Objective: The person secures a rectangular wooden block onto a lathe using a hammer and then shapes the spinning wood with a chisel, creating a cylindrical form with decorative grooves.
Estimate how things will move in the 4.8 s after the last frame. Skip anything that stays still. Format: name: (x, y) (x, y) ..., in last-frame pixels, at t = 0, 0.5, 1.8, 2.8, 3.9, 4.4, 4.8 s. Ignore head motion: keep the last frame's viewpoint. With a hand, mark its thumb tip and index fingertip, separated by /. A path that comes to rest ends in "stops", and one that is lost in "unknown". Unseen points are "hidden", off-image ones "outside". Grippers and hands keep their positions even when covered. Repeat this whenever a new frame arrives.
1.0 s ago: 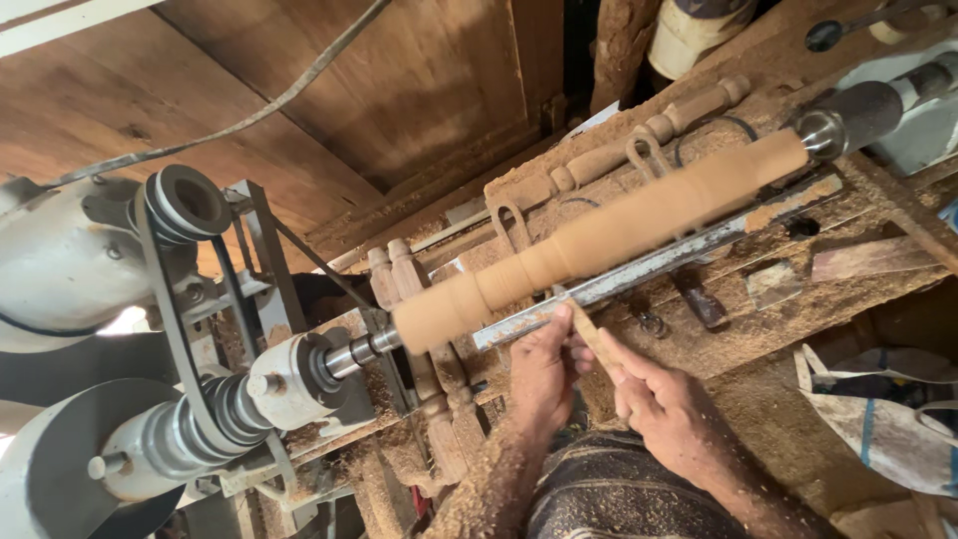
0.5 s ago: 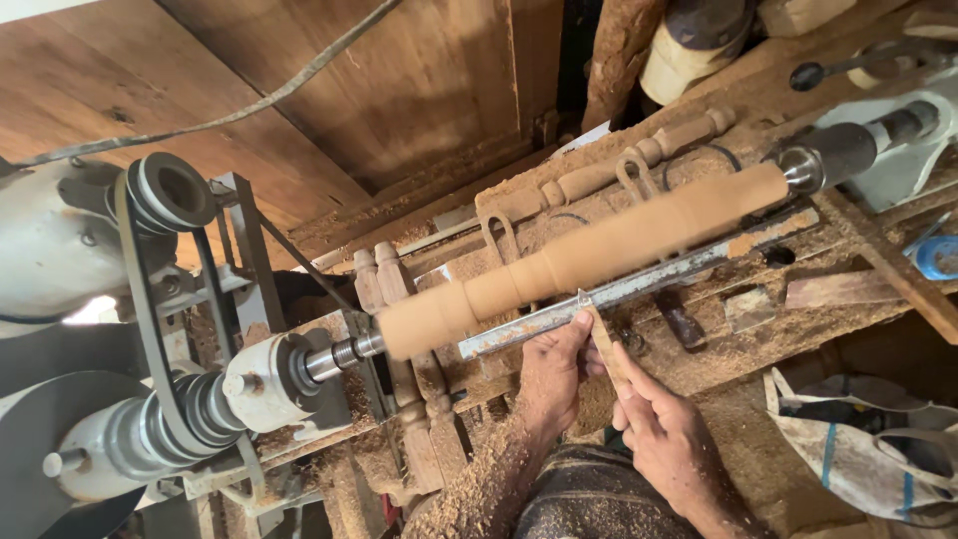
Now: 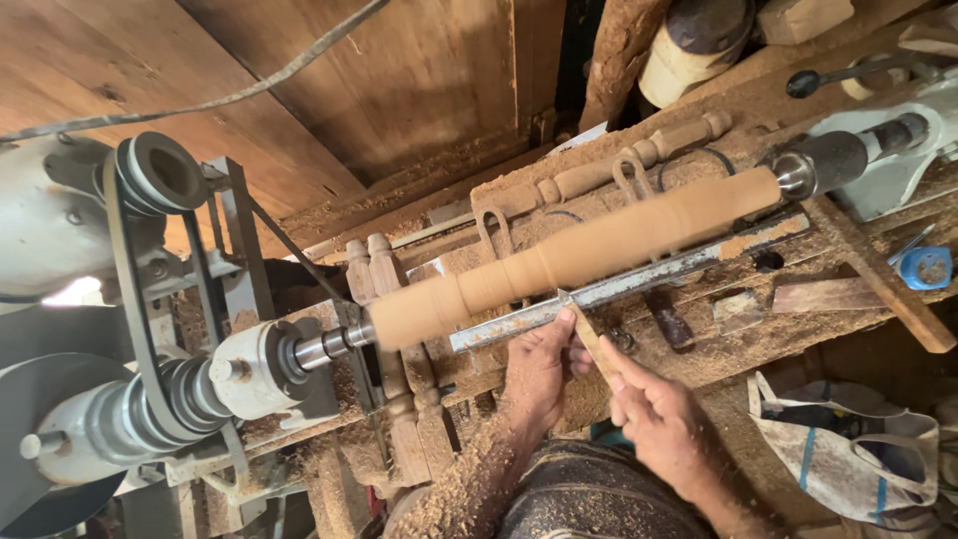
wood-handled turning chisel: (594, 346) (602, 341) (597, 340) (584, 344) (600, 343) (613, 340) (610, 337)
left hand: (567, 315)/(586, 332) (574, 311)/(593, 328) (567, 314)/(586, 332) (557, 316)/(574, 336) (571, 313)/(588, 330) (588, 311)/(606, 329) (580, 311)/(600, 327)
right hand: (617, 386)/(605, 342) (621, 380)/(612, 342) (620, 383)/(607, 339) (603, 387)/(594, 340) (623, 380)/(611, 340) (627, 385)/(620, 345) (635, 375)/(620, 335)

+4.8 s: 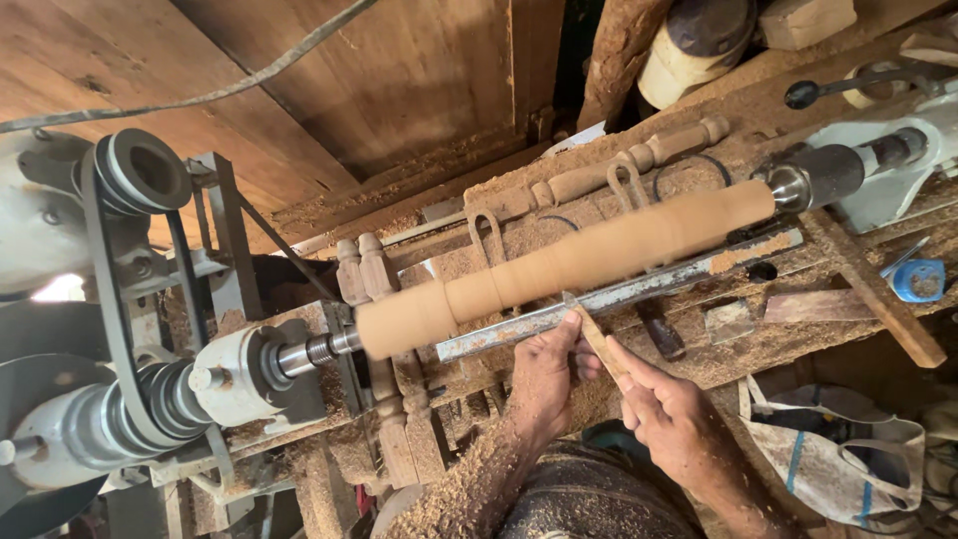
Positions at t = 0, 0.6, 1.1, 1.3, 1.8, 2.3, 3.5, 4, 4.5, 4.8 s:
wood-handled turning chisel: (600, 346) (602, 347) (587, 348) (582, 350) (559, 356) (552, 358) (608, 358) (611, 344) (612, 349) (612, 341)
left hand: (570, 318)/(590, 336) (576, 317)/(596, 337) (561, 322)/(581, 341) (554, 322)/(575, 342) (529, 331)/(549, 350) (521, 332)/(538, 350) (584, 320)/(602, 340) (583, 315)/(602, 330) stops
right hand: (624, 385)/(611, 343) (617, 392)/(611, 351) (608, 393)/(600, 348) (605, 392)/(594, 346) (583, 393)/(568, 349) (577, 395)/(562, 350) (619, 401)/(616, 356) (629, 387)/(619, 343) (623, 392)/(619, 346) (630, 385)/(624, 345)

